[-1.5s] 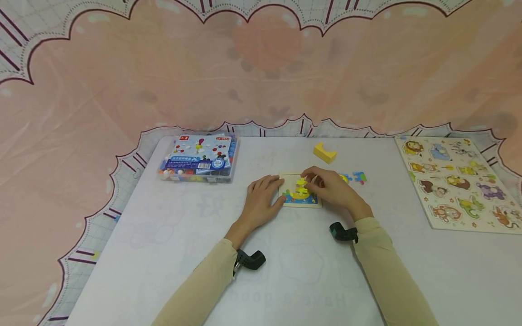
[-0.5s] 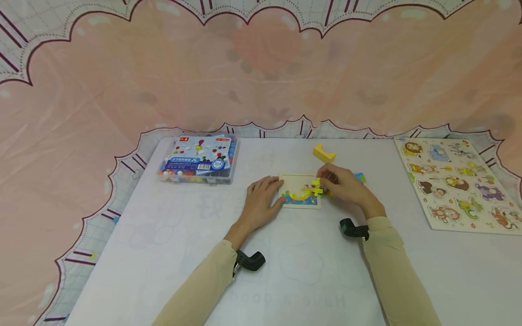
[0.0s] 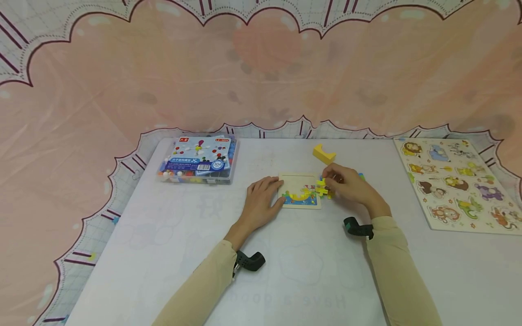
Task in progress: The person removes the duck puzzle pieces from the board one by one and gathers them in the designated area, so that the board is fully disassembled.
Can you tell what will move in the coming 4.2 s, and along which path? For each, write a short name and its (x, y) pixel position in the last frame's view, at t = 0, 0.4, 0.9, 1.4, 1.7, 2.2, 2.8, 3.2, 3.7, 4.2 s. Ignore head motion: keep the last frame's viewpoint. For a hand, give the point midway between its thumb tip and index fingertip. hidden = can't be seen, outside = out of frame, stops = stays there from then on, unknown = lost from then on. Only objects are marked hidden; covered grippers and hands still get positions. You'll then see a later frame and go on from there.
yellow duck body puzzle piece: (322, 187) (328, 188) (335, 189) (340, 189) (340, 191) (340, 192) stops
right hand: (319, 180) (325, 179) (332, 180) (336, 182) (336, 183) (334, 185) (334, 191) (335, 191) (329, 185) (315, 186)

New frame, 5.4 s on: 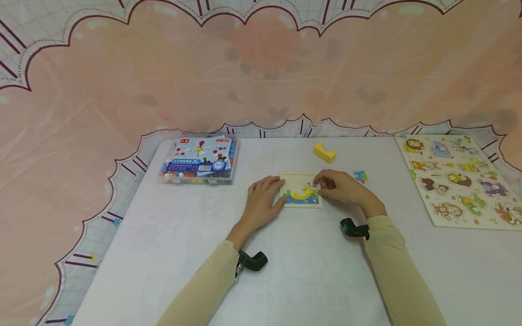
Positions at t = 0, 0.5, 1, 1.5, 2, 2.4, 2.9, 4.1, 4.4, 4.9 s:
pink and yellow edge puzzle piece: (312, 188) (311, 189) (315, 188) (322, 186) (336, 185) (346, 188) (352, 189) (358, 192) stops
right hand: (311, 188) (309, 187) (313, 184) (321, 182) (333, 179) (342, 182) (349, 184) (356, 186) stops

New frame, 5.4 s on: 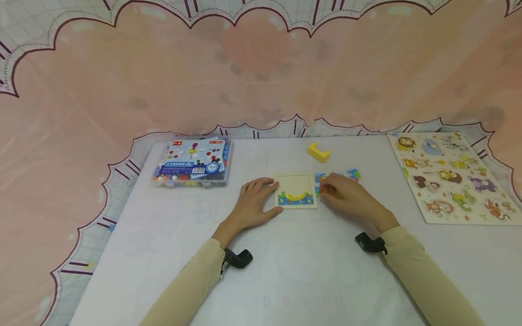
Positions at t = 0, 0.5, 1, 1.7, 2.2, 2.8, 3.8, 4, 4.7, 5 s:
blue and green corner puzzle piece: (283, 199) (283, 199) (283, 200) (283, 200) (283, 200) (284, 199) (289, 198) (291, 199) (302, 199) (307, 199)
right hand: (315, 194) (290, 194) (278, 197) (279, 197) (279, 196) (280, 195) (286, 195) (290, 196) (300, 196) (305, 197)

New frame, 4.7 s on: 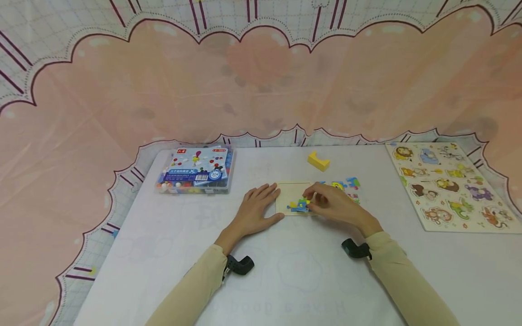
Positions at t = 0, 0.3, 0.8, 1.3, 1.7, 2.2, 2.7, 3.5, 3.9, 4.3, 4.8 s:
blue and green corner puzzle piece: (303, 205) (308, 205) (315, 206) (323, 210) (323, 212) (324, 212) (324, 213) hidden hidden hidden hidden
right hand: (301, 203) (306, 204) (315, 205) (320, 207) (321, 209) (321, 211) (319, 206) (295, 204) (287, 209) stops

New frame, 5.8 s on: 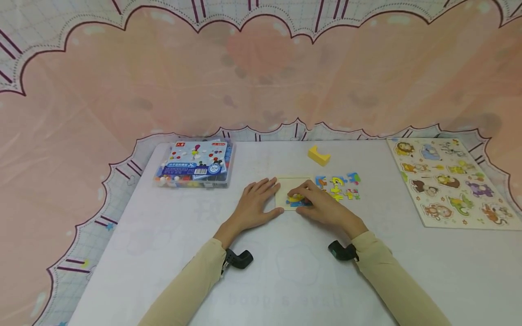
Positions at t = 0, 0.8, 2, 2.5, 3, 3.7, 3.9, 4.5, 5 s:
yellow and blue edge puzzle piece: (295, 201) (297, 202) (311, 200) (319, 202) (325, 200) (334, 205) (338, 205) (341, 209) (341, 211)
right hand: (286, 203) (292, 201) (307, 199) (314, 200) (320, 201) (328, 202) (332, 203) (335, 207) (334, 208)

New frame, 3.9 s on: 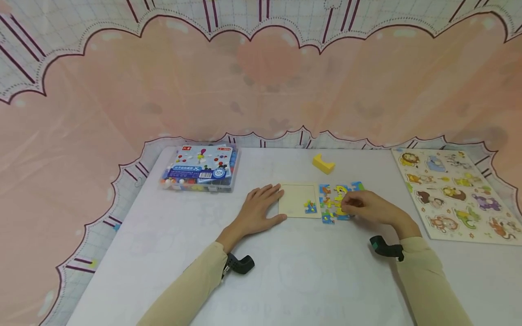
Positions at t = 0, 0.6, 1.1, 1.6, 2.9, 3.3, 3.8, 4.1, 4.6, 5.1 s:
right hand: (336, 210) (339, 215) (338, 216) (339, 214) (320, 211) (316, 207) (309, 204) stops

